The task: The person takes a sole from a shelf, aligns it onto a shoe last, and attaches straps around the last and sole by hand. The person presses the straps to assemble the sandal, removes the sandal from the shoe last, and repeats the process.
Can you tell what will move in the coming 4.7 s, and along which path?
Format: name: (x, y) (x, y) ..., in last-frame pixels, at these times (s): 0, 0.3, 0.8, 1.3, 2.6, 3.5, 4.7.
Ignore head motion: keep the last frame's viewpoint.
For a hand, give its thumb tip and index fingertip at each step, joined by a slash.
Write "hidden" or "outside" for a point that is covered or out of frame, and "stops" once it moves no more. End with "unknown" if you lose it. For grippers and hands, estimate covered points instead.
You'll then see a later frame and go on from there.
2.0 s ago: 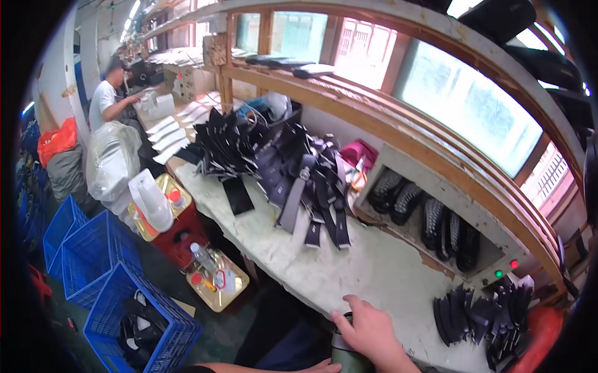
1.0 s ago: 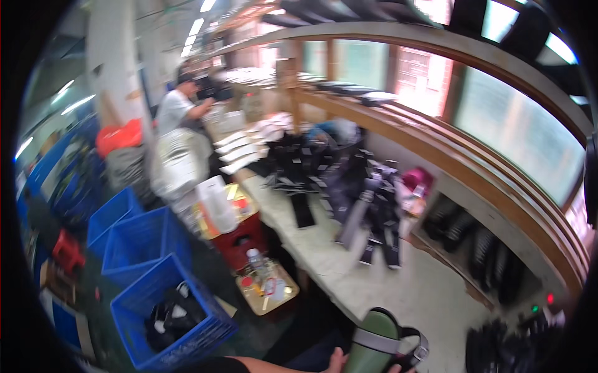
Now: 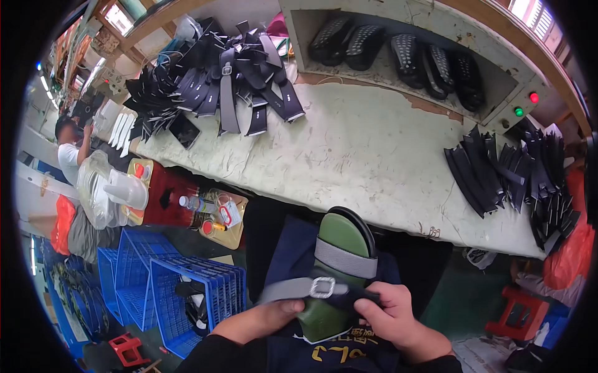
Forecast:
green shoe last: (336, 275) (320, 277) (303, 282) (296, 294) (292, 311) (293, 314) (395, 310)
black sandal with gray front strap: (349, 259) (339, 261) (317, 267) (309, 268) (301, 279) (304, 283) (402, 278)
gray strap with silver buckle: (322, 287) (315, 302) (294, 309) (295, 313) (297, 328) (296, 330) (361, 331)
left hand: (309, 290)/(341, 283) (278, 293)/(329, 275) (272, 290)/(328, 254) (272, 298)/(326, 257) (270, 313)/(323, 272) (263, 310)/(323, 274) (358, 294)/(382, 265)
right hand: (356, 307)/(363, 311) (350, 307)/(355, 307) (334, 322)/(342, 319) (333, 321)/(339, 322) (339, 334)/(340, 337) (329, 301)/(335, 285) (442, 221)/(449, 210)

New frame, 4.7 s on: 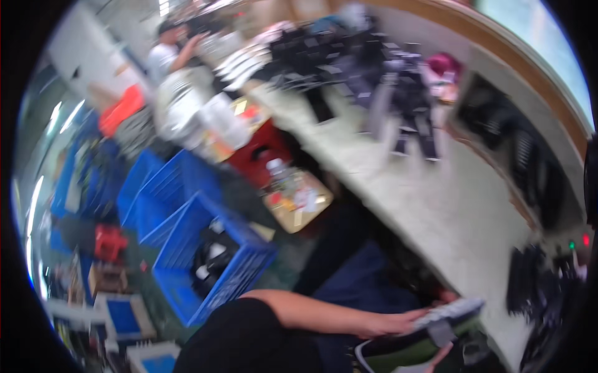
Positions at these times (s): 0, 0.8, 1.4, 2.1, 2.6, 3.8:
black sandal with gray front strap: (432, 328) (396, 297) (399, 297) (393, 300) (392, 301) (390, 289)
gray strap with silver buckle: (374, 359) (387, 346) (400, 331) (404, 332) (398, 326) (389, 324)
left hand: (408, 326)/(430, 311) (393, 317)/(407, 289) (398, 323)/(407, 289) (394, 317)/(402, 295) (397, 320)/(404, 292) (397, 305)/(400, 283)
right hand: (479, 297)/(486, 291) (387, 330)/(411, 310) (387, 333)/(409, 334) (395, 346)/(410, 354) (376, 345)/(390, 354) (369, 331)/(408, 294)

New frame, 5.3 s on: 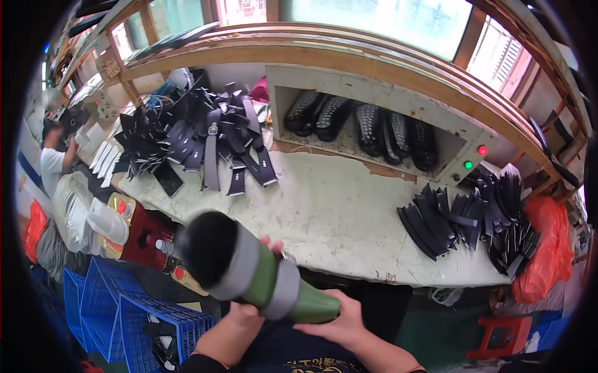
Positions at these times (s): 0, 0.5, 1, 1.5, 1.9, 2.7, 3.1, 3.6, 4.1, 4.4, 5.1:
green shoe last: (290, 294) (368, 230) stops
black sandal with gray front strap: (234, 261) (260, 270) (347, 266) (337, 267) (330, 260) (326, 262) (313, 266) (419, 343) hidden hidden hidden
gray strap with silver buckle: (283, 289) (265, 265) (359, 273) (351, 275) (337, 279) (328, 278) (316, 296) (407, 354) hidden hidden hidden
left hand: (242, 319)/(239, 236) (224, 265)/(282, 238) (314, 290)/(328, 280) (341, 324)/(330, 313) (326, 317)/(315, 313) (314, 309)/(322, 301) (310, 311)/(318, 297) (367, 362)/(383, 341) (331, 331)/(339, 314) (323, 315)/(329, 304) (304, 294)/(308, 291)
right hand: (299, 326)/(314, 293) (373, 282)/(397, 255) (354, 301)/(340, 307) (347, 300)/(335, 307) (336, 305)/(328, 299) (329, 306)/(322, 298) (325, 308)/(330, 297) (399, 366)/(404, 361) outside (459, 290)/(454, 292) (324, 140)/(335, 126)

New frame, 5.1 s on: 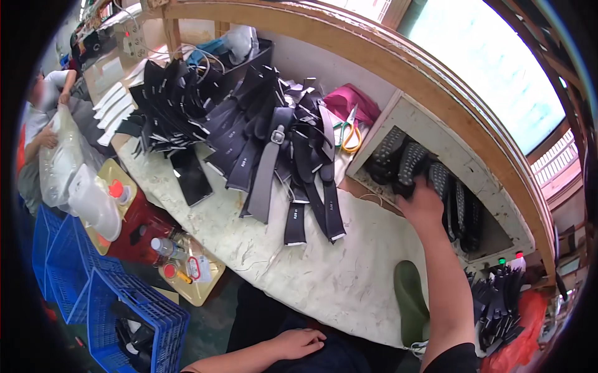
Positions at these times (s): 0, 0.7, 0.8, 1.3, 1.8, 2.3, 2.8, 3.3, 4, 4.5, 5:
green shoe last: (411, 303) (411, 303) (411, 303) (411, 303) (411, 303) (406, 295) (327, 331) (302, 339) outside outside outside
black sole with studded underside: (437, 181) (437, 181) (437, 181) (439, 192) (347, 341) (325, 326) (346, 329) (334, 339) (333, 369) outside (338, 360)
left hand: (323, 345)/(323, 338) (322, 343)/(322, 333) (320, 341)/(321, 335) (315, 334)/(318, 331) (347, 344)/(355, 336) (330, 334)/(325, 323) (311, 329)/(333, 325) (269, 335)/(318, 328) (290, 358)/(327, 365) outside outside/(319, 371)
right hand: (397, 196)/(412, 183) (426, 202)/(447, 187) (431, 211)/(452, 194) (431, 207)/(447, 195) outside/(372, 349) (408, 323)/(420, 313) (339, 371)/(357, 357) outside outside outside (450, 335)/(457, 327)

